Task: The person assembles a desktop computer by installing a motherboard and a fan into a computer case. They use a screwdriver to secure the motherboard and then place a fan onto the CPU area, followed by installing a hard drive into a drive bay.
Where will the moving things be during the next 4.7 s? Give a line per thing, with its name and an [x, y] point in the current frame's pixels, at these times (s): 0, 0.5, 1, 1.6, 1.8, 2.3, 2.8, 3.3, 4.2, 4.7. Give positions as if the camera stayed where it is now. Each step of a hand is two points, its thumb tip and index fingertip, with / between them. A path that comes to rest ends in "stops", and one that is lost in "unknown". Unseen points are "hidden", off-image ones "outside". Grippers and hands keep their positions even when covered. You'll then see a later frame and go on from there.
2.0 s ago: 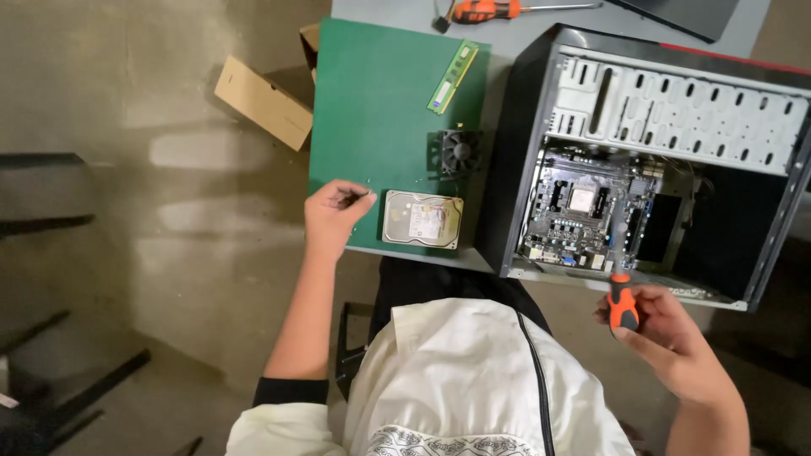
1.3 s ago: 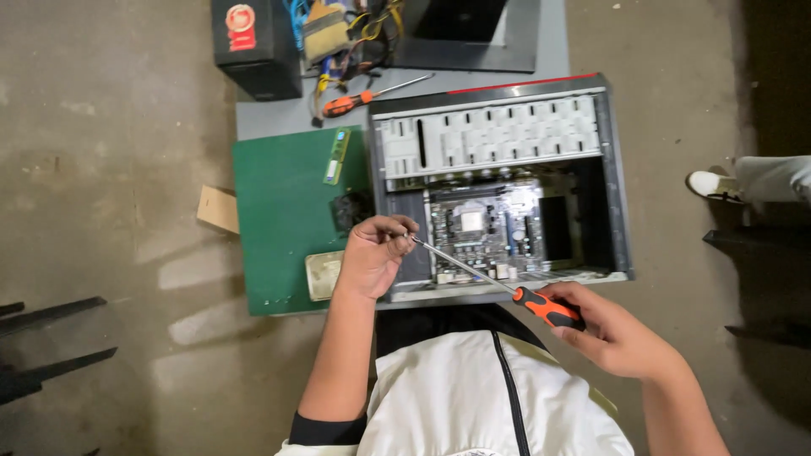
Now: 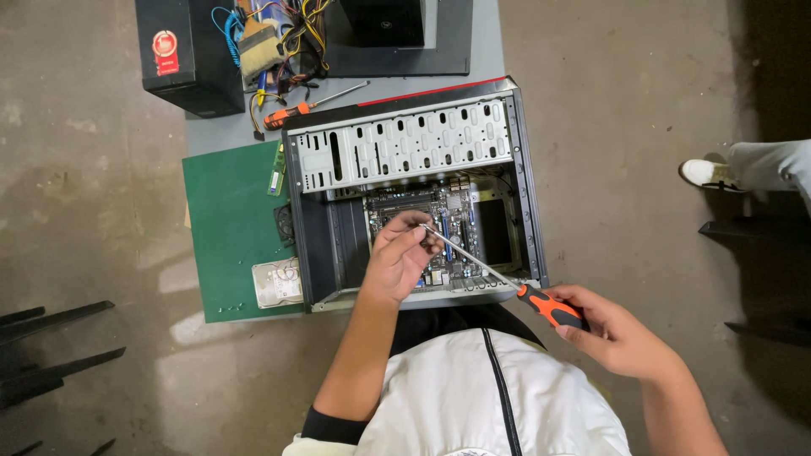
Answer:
orange and black screwdriver: [509, 282] [504, 276] [501, 276] [503, 278] [506, 277] [512, 246] [493, 247] [489, 240] [488, 248] [488, 249]
left hand: [425, 232]/[427, 219] [415, 219]/[423, 215] [418, 218]/[424, 207] [418, 221]/[425, 213] [384, 216]/[407, 202] [455, 238]/[461, 225] [473, 262]/[478, 255] [435, 238]/[405, 245] [398, 276]/[373, 260] [395, 273]/[371, 257]
right hand: [562, 327]/[542, 298] [553, 319]/[536, 290] [549, 320]/[531, 290] [548, 323]/[533, 294] [553, 323]/[537, 294] [559, 260]/[544, 232] [520, 250]/[498, 234] [514, 247]/[498, 232] [515, 253]/[497, 239] [515, 255]/[496, 240]

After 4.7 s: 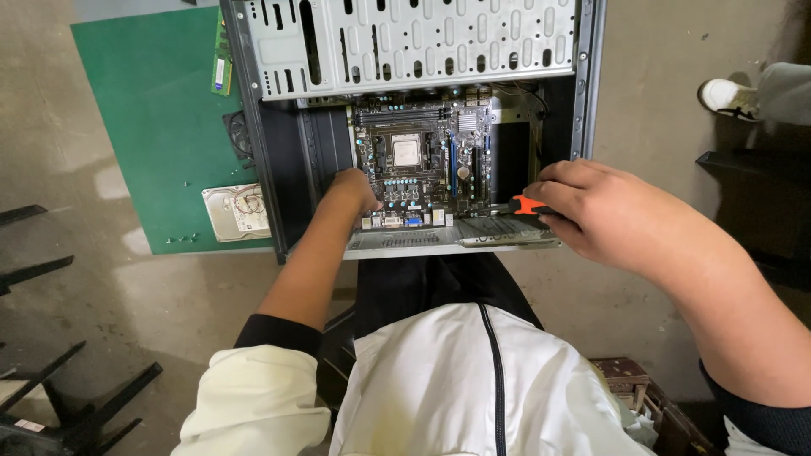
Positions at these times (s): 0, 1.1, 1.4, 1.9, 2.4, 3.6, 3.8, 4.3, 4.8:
orange and black screwdriver: [514, 206] [513, 208] [505, 207] [503, 206] [500, 206] [475, 225] [475, 223] [471, 218] [483, 223]
left hand: [382, 209]/[353, 185] [382, 209]/[352, 189] [382, 206]/[356, 191] [382, 208]/[355, 187] [382, 209]/[348, 182] [455, 218]/[466, 219] [461, 223]/[475, 221] [464, 221]/[476, 221] [473, 227]/[488, 226]
right hand: [550, 218]/[527, 196] [546, 220]/[526, 195] [538, 221]/[516, 196] [532, 219]/[511, 194] [526, 218]/[505, 194] [484, 242]/[526, 244] [521, 254]/[479, 232] [534, 249]/[473, 227] [538, 262]/[482, 238]

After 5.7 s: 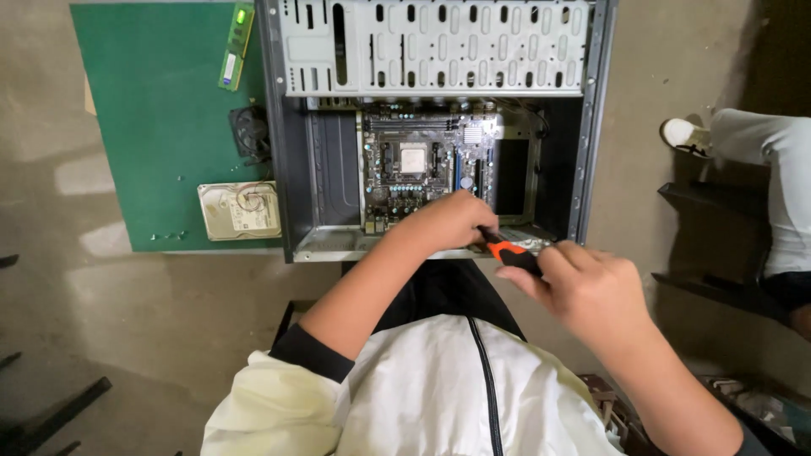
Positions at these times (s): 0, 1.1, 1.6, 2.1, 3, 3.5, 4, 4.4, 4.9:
orange and black screwdriver: [497, 246] [483, 249] [488, 243] [515, 255] [479, 207] [441, 225] [394, 259] [399, 243] [496, 207]
small metal screw: hidden hidden hidden hidden hidden hidden hidden [236, 134] [381, 116]
left hand: [478, 237]/[488, 242] [465, 238]/[464, 235] [479, 225]/[496, 220] [269, 239]/[265, 216] [211, 236]/[205, 241] [217, 235]/[214, 224] [154, 181]/[146, 163] [229, 141]/[243, 121] [377, 126]/[381, 105]
right hand: [504, 274]/[561, 282] [487, 276]/[528, 302] [501, 275]/[527, 265] [525, 282]/[529, 259] [501, 272]/[491, 239] [462, 292]/[454, 256] [419, 305]/[416, 268] [449, 291]/[441, 258] [562, 258]/[543, 227]

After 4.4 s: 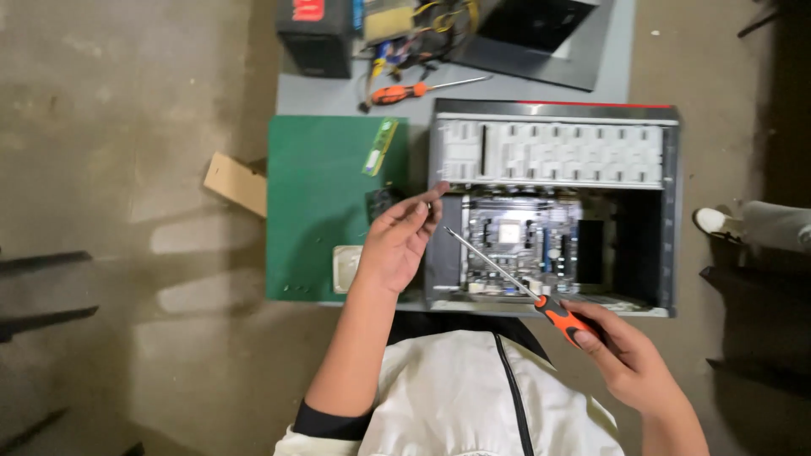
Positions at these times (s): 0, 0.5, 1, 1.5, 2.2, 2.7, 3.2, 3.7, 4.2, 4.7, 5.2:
orange and black screwdriver: [530, 294] [608, 268] [636, 268] [649, 275] [630, 270] [614, 274] [609, 264] [601, 258] [600, 256] [600, 231] [598, 212]
small metal screw: [430, 205] [530, 197] [575, 193] [580, 209] [560, 204] [552, 219] hidden hidden hidden hidden hidden
left hand: [425, 210]/[435, 197] [528, 204]/[530, 189] [572, 199]/[578, 184] [576, 209]/[582, 202] [560, 203]/[560, 202] [549, 216]/[553, 217] [564, 226]/[565, 228] [557, 221]/[560, 229] [554, 223]/[558, 230] [565, 237]/[562, 221] [568, 218]/[575, 214]
right hand: [581, 334]/[566, 307] [673, 311]/[649, 286] [698, 307]/[670, 283] [709, 311]/[684, 287] [672, 313]/[663, 290] [648, 307]/[650, 282] [634, 289]/[639, 266] [623, 280]/[628, 255] [621, 274]/[626, 249] [623, 241]/[622, 221] [646, 218]/[642, 202]

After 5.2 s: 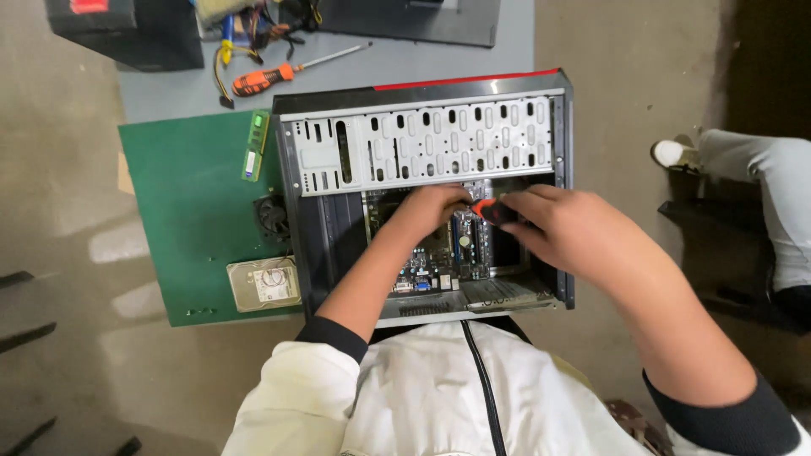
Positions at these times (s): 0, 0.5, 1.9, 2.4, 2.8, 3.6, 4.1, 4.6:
orange and black screwdriver: [483, 208] [489, 209] [481, 203] [489, 242] [179, 215] [210, 147] [213, 154] [213, 154]
left hand: [467, 208]/[474, 202] [467, 207]/[475, 198] [445, 205]/[469, 197] [456, 226]/[476, 211] [203, 249]/[200, 236] [235, 165]/[218, 152] [265, 160]/[242, 143] [263, 155]/[264, 157]
right hand: [512, 226]/[509, 206] [505, 225]/[504, 210] [499, 213]/[499, 205] [570, 284]/[551, 252] [599, 265]/[605, 229] [518, 383]/[525, 360] [511, 401]/[518, 379] [508, 393]/[514, 369]

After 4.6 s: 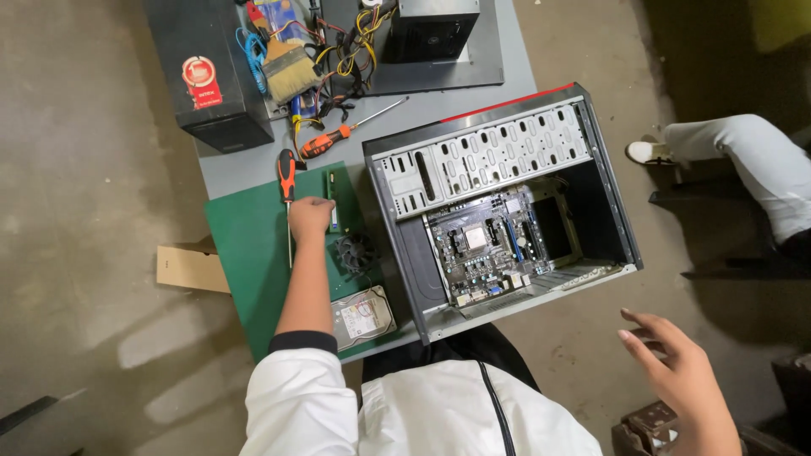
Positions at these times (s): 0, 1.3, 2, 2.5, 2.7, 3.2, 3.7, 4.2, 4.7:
green RAM stick: [332, 201] [482, 201] [457, 208] stops
left hand: [331, 202]/[329, 205] [472, 228]/[469, 220] [428, 224]/[417, 231] stops
right hand: [625, 337]/[620, 319] [499, 214]/[498, 211] [493, 209]/[488, 205] [493, 209]/[487, 205] [492, 209]/[487, 204] [493, 212]/[487, 207] [489, 208]/[480, 202] [489, 209]/[486, 205] [491, 212]/[488, 208]

